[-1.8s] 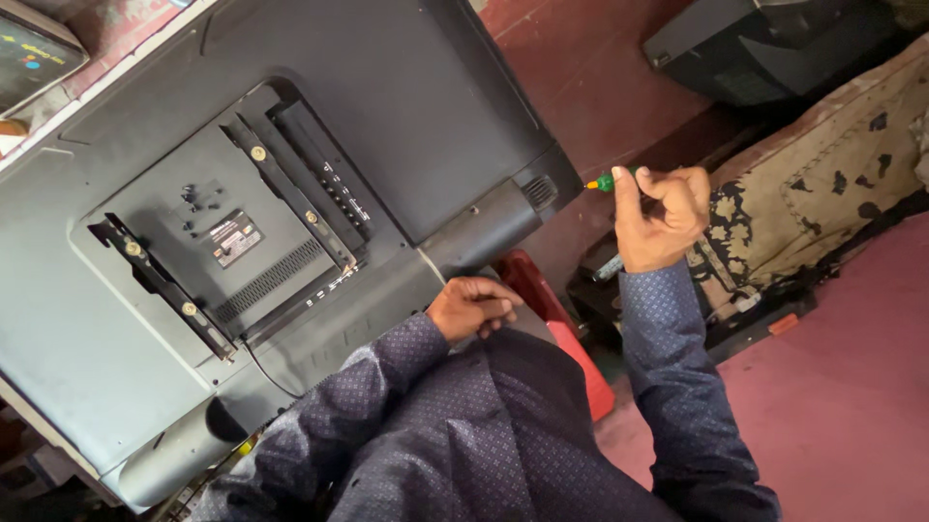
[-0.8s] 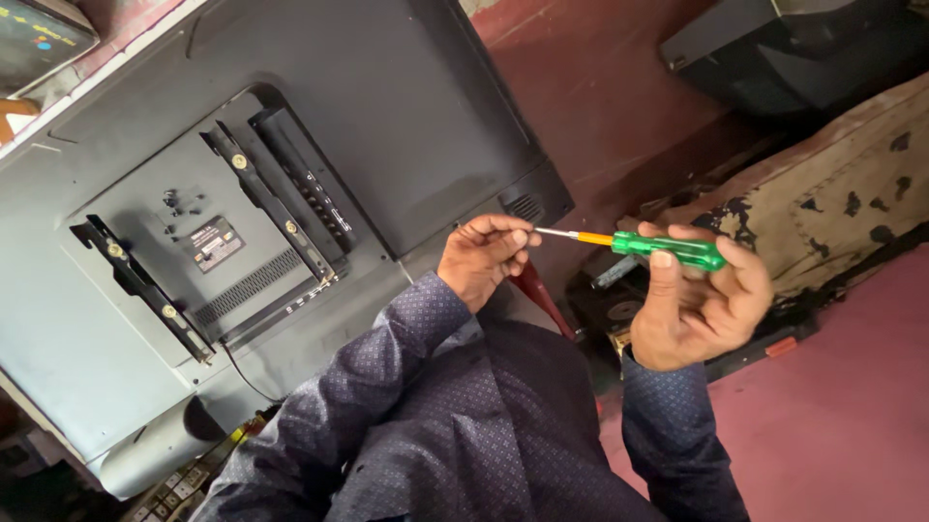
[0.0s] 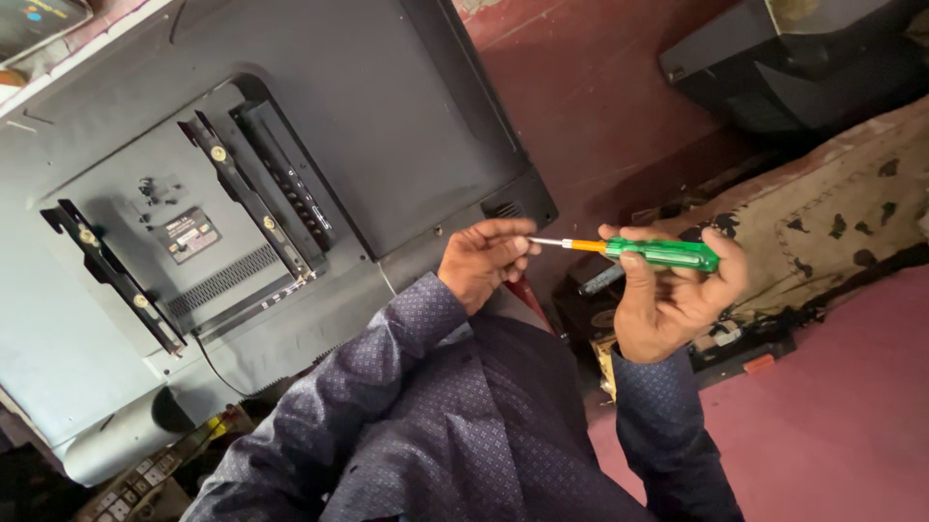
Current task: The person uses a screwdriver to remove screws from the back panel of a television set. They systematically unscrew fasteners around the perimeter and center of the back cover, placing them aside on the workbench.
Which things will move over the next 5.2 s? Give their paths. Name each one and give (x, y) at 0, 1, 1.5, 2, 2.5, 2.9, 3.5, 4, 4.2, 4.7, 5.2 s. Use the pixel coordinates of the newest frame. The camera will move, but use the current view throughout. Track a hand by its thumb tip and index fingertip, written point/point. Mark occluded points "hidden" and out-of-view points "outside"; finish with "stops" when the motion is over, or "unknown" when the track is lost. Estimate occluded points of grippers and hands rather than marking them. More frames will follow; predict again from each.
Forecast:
green-handled screwdriver: (624, 249) (585, 189) (595, 186) (597, 185) (603, 168) (603, 170) (610, 158) (611, 157) (612, 162) (599, 160) (572, 162)
left hand: (521, 242)/(527, 226) (484, 285)/(503, 277) (484, 283)/(498, 276) (488, 278)/(490, 285) (481, 277)/(493, 278) (477, 277)/(489, 277) (478, 278)/(487, 276) (478, 276)/(481, 275) (477, 278)/(477, 277) (480, 276)/(479, 276) (485, 276)/(484, 276)
right hand: (630, 248)/(703, 234) (572, 187)/(608, 163) (601, 187)/(629, 196) (607, 170)/(643, 201) (620, 161)/(643, 178) (619, 161)/(644, 184) (629, 148)/(651, 171) (623, 152)/(654, 170) (626, 143)/(653, 173) (611, 147)/(636, 171) (571, 161)/(606, 173)

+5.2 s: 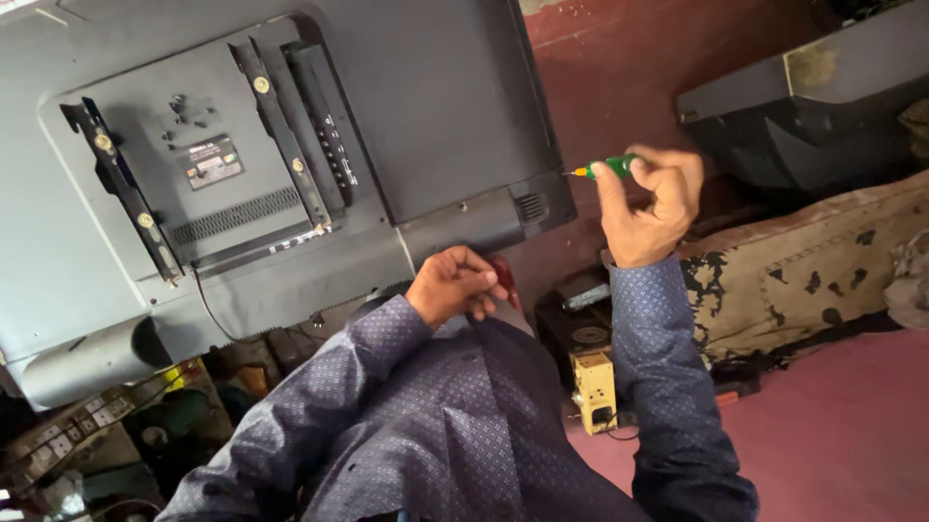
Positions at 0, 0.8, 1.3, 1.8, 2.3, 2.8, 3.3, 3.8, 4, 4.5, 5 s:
green-handled screwdriver: (601, 170) (602, 181) (632, 162) (653, 159) (604, 260) (578, 267) (573, 264) (563, 234) (546, 228) (522, 221) (519, 225)
small black screw: hidden hidden hidden hidden hidden (496, 267) (499, 259) (499, 214) (488, 212) (487, 213) (485, 219)
left hand: (489, 273)/(486, 272) (477, 269)/(477, 270) (475, 268)/(481, 265) (474, 264)/(481, 257) (481, 265)/(488, 261) (487, 266)/(491, 262) (490, 257)/(496, 255) (467, 258)/(477, 246) (452, 258)/(459, 252) (450, 259)/(456, 255) (447, 264)/(453, 260)
right hand: (600, 169)/(634, 185) (617, 175)/(636, 198) (653, 152)/(671, 175) (655, 161)/(691, 166) (629, 265)/(689, 244) (594, 269)/(648, 245) (581, 268)/(640, 237) (573, 235)/(610, 223) (554, 229)/(576, 210) (526, 221)/(535, 201) (529, 223)/(545, 214)

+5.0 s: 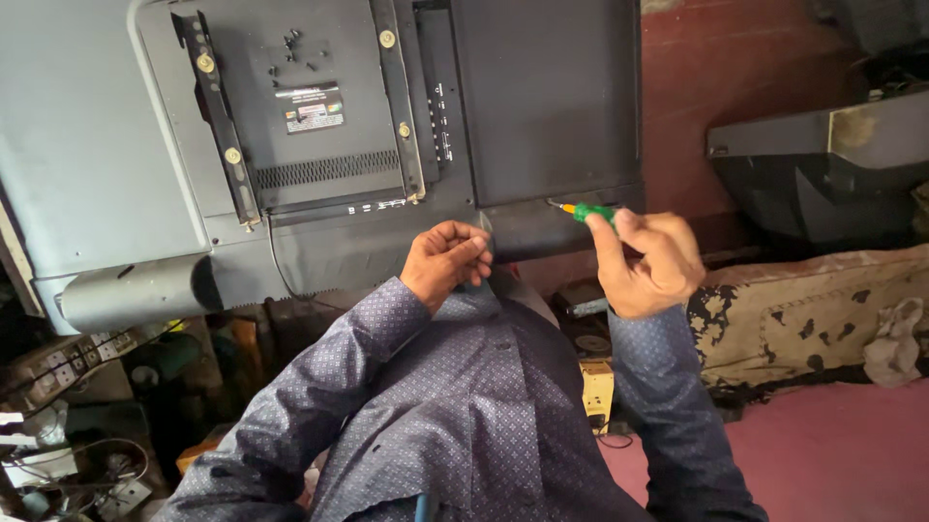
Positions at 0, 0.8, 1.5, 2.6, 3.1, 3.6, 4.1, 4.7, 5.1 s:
green-handled screwdriver: (586, 213) (606, 201) (615, 190) (624, 200) (610, 209) (607, 215) (613, 215) (612, 206) (676, 203)
small black screw: (550, 202) (565, 195) (572, 190) (578, 200) (566, 205) (566, 211) (568, 212) (572, 201) (567, 212)
left hand: (477, 240)/(483, 237) (468, 237)/(472, 235) (465, 239)/(469, 236) (459, 252)/(460, 249) (416, 237)/(418, 235) (403, 218)/(406, 216) (383, 201)/(384, 199) (289, 58)/(297, 39) (307, 72)/(316, 49)
right hand: (595, 213)/(619, 207) (619, 199)/(651, 222) (626, 186)/(655, 205) (637, 200)/(670, 211) (626, 205)/(663, 223) (624, 210)/(652, 233) (629, 213)/(666, 232) (607, 211)/(650, 200) (689, 218)/(760, 200)

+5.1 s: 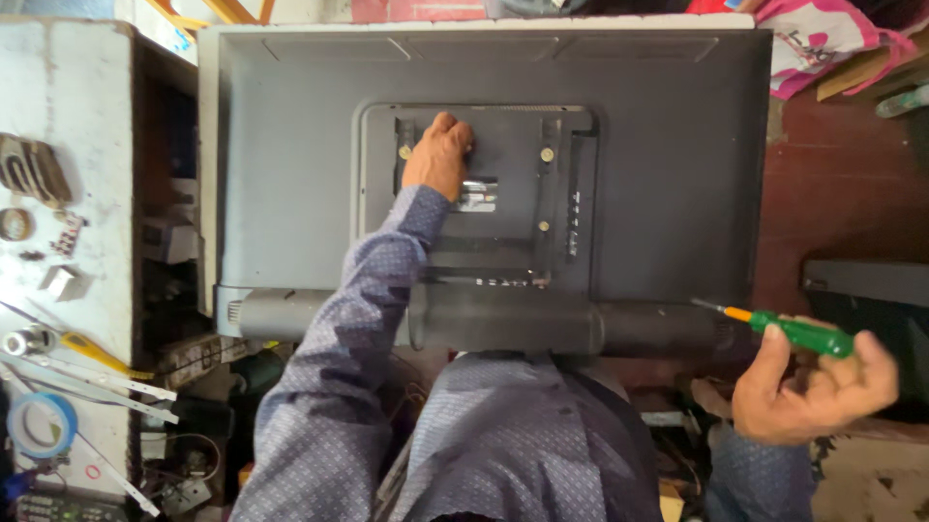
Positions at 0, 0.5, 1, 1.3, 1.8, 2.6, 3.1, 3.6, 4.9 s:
green-handled screwdriver: (772, 325) (727, 317) (655, 355) (652, 353) (646, 339) (634, 307) (627, 299) (614, 303) (610, 301)
small black screw: hidden hidden (581, 334) (576, 331) (582, 319) (587, 288) (585, 291) (572, 294) (575, 291)
left hand: (456, 157)/(468, 142) (508, 242)/(510, 230) (572, 331)/(577, 330) (570, 329)/(574, 328) (573, 316)/(580, 315) (541, 312)/(546, 302) (539, 312)/(544, 303) (502, 289)/(503, 278) (469, 132)/(474, 129)
right hand: (784, 341)/(862, 340) (738, 327)/(801, 322) (667, 357)/(718, 343) (665, 356)/(718, 345) (657, 343)/(700, 337) (638, 310)/(667, 302) (625, 295)/(655, 280) (630, 311)/(655, 320) (616, 306)/(642, 325)

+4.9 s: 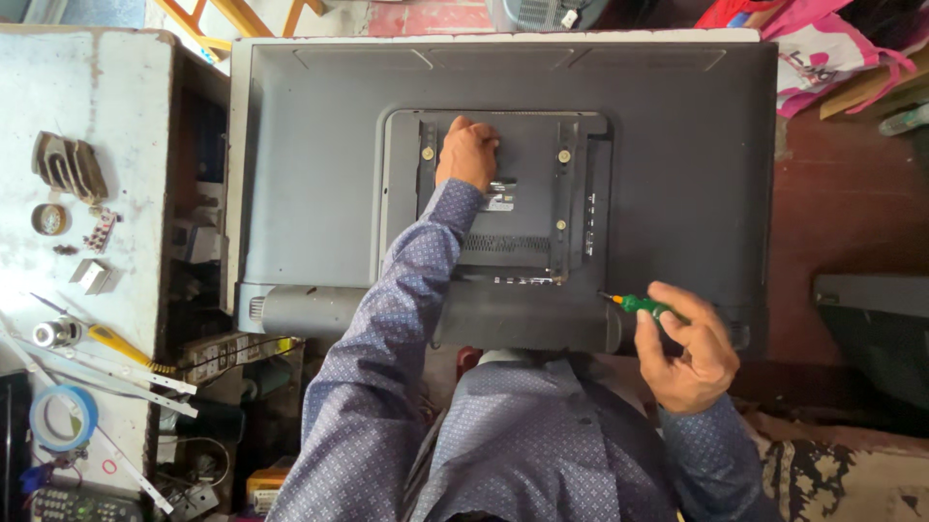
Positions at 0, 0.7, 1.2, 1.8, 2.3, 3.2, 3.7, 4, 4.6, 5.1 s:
green-handled screwdriver: (636, 304) (643, 306) (647, 297) (644, 303) (597, 323) (374, 334) (294, 325) (296, 320) (267, 334) (275, 328)
small black screw: hidden hidden hidden hidden hidden (399, 322) (273, 339) (280, 336) (264, 355) (270, 350)
left hand: (492, 141)/(496, 138) (468, 154)/(464, 153) (505, 265)/(509, 265) (547, 347)/(551, 341) (528, 331)/(531, 326) (395, 327)/(396, 319) (370, 349)/(374, 336) (365, 353)/(370, 343) stops
right hand: (641, 310)/(668, 328) (644, 307)/(674, 326) (656, 302)/(693, 319) (657, 301)/(690, 320) (608, 323)/(654, 305) (383, 331)/(380, 304) (308, 321)/(281, 311) (311, 317)/(281, 310) (273, 321)/(251, 315) (278, 324)/(273, 317)

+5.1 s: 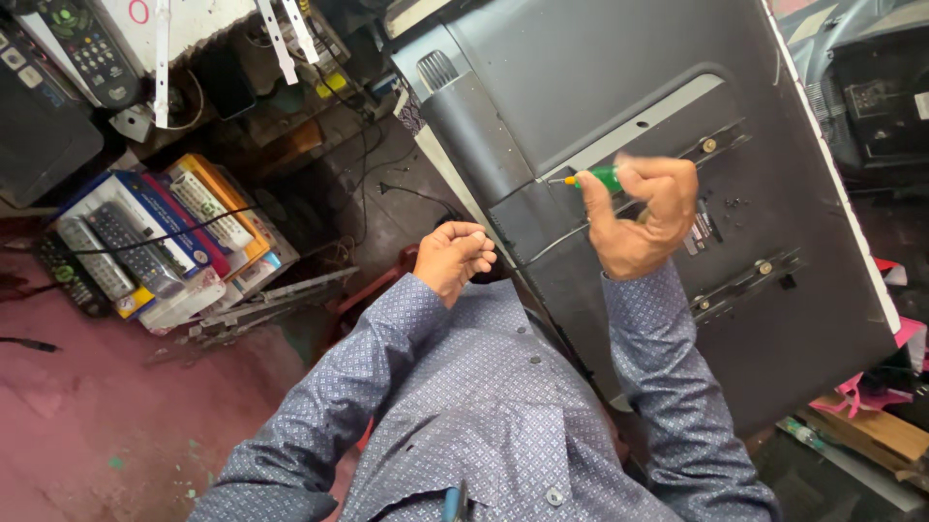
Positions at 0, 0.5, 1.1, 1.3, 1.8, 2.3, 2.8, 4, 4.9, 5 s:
green-handled screwdriver: (586, 180) (588, 179) (591, 175) (589, 179) (614, 195) (686, 210) (841, 408) (881, 478) (878, 473) (887, 469)
small black screw: (539, 180) (540, 175) (542, 177) (543, 179) (570, 185) hidden hidden hidden hidden hidden
small black screw: hidden hidden hidden hidden hidden hidden hidden (749, 371) (834, 400) (848, 399)
left hand: (478, 234)/(479, 231) (470, 237)/(472, 234) (471, 235)/(473, 232) (473, 236)/(475, 233) (480, 237)/(482, 234) (522, 257)/(520, 258) (679, 297)/(685, 294) (745, 361)/(747, 366) (742, 365)/(743, 357) (728, 360)/(726, 351)
right hand: (584, 177)/(622, 183) (603, 164)/(634, 184) (599, 168)/(633, 180) (591, 180)/(624, 189) (617, 184)/(631, 194) (652, 218)/(706, 217) (848, 410)/(916, 446) (883, 480)/outside (878, 474)/outside (885, 468)/outside

